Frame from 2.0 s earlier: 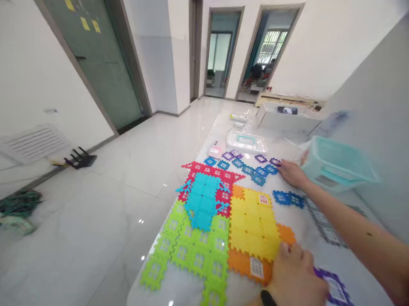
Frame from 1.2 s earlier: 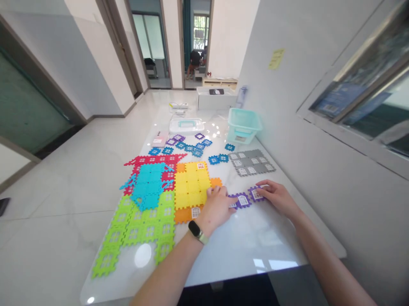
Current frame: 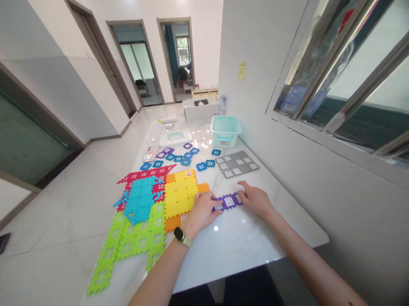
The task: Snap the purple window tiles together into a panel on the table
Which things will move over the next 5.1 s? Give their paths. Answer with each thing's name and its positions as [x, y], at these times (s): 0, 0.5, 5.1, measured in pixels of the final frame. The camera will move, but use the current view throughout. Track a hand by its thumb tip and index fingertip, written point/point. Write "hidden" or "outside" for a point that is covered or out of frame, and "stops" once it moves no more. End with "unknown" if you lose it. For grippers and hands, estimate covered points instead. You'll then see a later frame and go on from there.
purple window tile: [187, 145] [187, 145] [163, 149]
left hand: [223, 213]/[224, 206] [222, 212]/[225, 205] [234, 222]/[232, 217]
right hand: [241, 190]/[238, 184] [240, 193]/[237, 188] [168, 153]/[163, 149]

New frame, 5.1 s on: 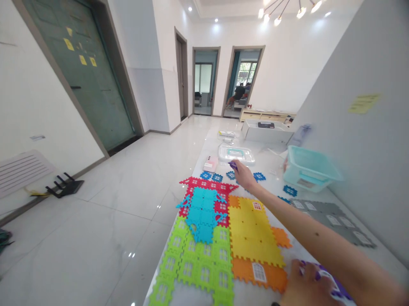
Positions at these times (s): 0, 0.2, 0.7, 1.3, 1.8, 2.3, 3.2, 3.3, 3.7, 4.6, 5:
purple two-window tile strip: [327, 279] [325, 280] [336, 279] [332, 267] [332, 269] [339, 273] [334, 274] [335, 274] [340, 276] [338, 279] [338, 280]
purple window tile: [233, 165] [272, 199] [407, 303] outside outside outside outside outside outside outside outside
purple window tile: [233, 165] [272, 199] outside outside outside outside outside outside outside outside outside
purple window tile: hidden [276, 201] outside outside outside outside stops
purple window tile: [233, 165] [273, 200] outside outside outside stops
left hand: outside outside outside outside/[368, 304] outside outside/[355, 278] [320, 275]/[320, 266] [321, 276]/[322, 268] [325, 276]/[327, 269] outside/[336, 276] outside/[339, 287]
right hand: [236, 171]/[231, 164] [269, 198]/[267, 193] outside/[392, 287] outside outside outside/[374, 294] outside/[352, 296] outside/[347, 305] outside outside outside

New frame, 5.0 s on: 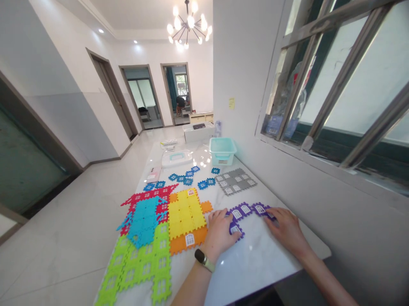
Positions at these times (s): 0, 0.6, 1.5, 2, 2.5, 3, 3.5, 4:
purple window tile: [259, 209] [256, 215] [246, 226] stops
left hand: [242, 234]/[235, 218] [231, 223]/[229, 213] [237, 230]/[234, 216] [236, 231]/[234, 216] [237, 230]/[235, 216] [240, 235]/[243, 224] stops
right hand: [266, 216]/[265, 210] [262, 223]/[261, 224] [251, 232]/[246, 232] [252, 232]/[248, 225] [251, 231]/[244, 222] stops

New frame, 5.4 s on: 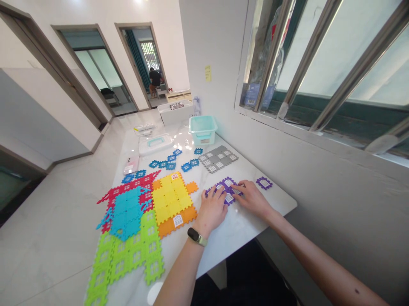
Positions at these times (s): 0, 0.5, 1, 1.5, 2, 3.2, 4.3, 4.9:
purple two-window tile strip: [216, 189] [217, 189] [217, 188] [218, 188] [217, 189] [223, 197] [225, 196] [224, 193]
purple window tile: [228, 182] [228, 182] [228, 182] [228, 182] [228, 182] [228, 182] [228, 182] [236, 190]
purple window tile: [228, 198] [228, 198] [228, 198] [228, 198] [228, 198] [228, 198] [228, 198] [234, 205]
purple window tile: [238, 190] [237, 192] [237, 192] [238, 193] [237, 192] [243, 204] stops
purple window tile: [264, 183] [264, 183] [264, 183] [264, 183] [264, 183] [257, 188] [253, 184] [247, 190]
left hand: [226, 205]/[228, 194] [227, 205]/[228, 193] [227, 205]/[229, 193] [227, 206]/[229, 193] [228, 206]/[230, 193] [227, 206]/[230, 206] [230, 219]/[234, 202] [231, 215]/[233, 206]
right hand: [234, 194]/[231, 186] [235, 198]/[230, 189] [237, 195]/[233, 188] [238, 194]/[235, 189] [237, 195]/[232, 190] [259, 193]/[256, 192] [251, 184]/[249, 178] [248, 195]/[243, 190]

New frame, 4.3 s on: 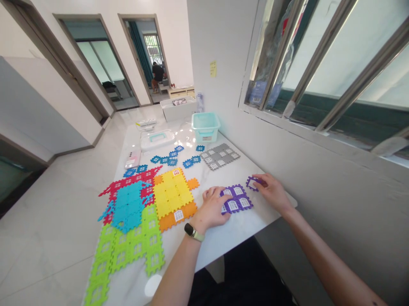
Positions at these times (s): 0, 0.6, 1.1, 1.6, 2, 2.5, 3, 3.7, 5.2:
purple two-window tile strip: [226, 193] [225, 190] [224, 192] [224, 191] [224, 191] [220, 191] [230, 185] [241, 178] [236, 169]
purple window tile: [233, 206] [237, 201] [236, 200] [235, 200] [238, 199] [238, 203] hidden hidden hidden
purple window tile: [254, 183] [249, 188] [229, 177] [225, 180] [225, 180] [223, 182] [222, 184] [241, 166] [234, 160]
left hand: [230, 216]/[235, 199] [231, 212]/[234, 203] [235, 211]/[246, 206] [235, 211]/[244, 203] [235, 211]/[244, 203] [237, 212]/[241, 203] [234, 203]/[238, 205] [234, 204]/[238, 205] [235, 206]/[238, 207]
right hand: [253, 182]/[250, 177] [250, 193]/[244, 188] [231, 177]/[227, 171] [225, 177]/[221, 175] [225, 178]/[220, 176] [225, 182]/[219, 179] [227, 201]/[218, 187] [243, 175]/[239, 167] [237, 167]/[232, 161]

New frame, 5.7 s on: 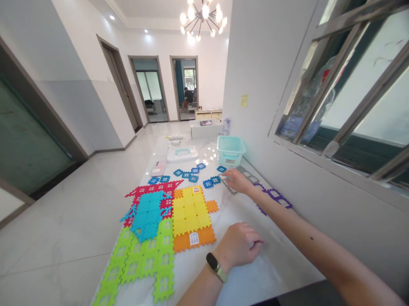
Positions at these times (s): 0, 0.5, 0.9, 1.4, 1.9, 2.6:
blue square tile: [208, 184] [204, 182] [206, 181] [217, 185] [238, 218] [236, 220]
blue square tile: [216, 180] [212, 179] [219, 188] [230, 202] [245, 221] [242, 217]
left hand: [260, 245]/[263, 246] [262, 240]/[264, 239] [253, 231]/[257, 232] [248, 226]/[252, 227] [236, 223]/[240, 211] [236, 226]/[237, 218]
right hand: [228, 179]/[222, 176] [210, 184]/[205, 183] [212, 184]/[211, 186] [222, 186]/[223, 191] [236, 214]/[234, 211] [243, 213]/[238, 211]

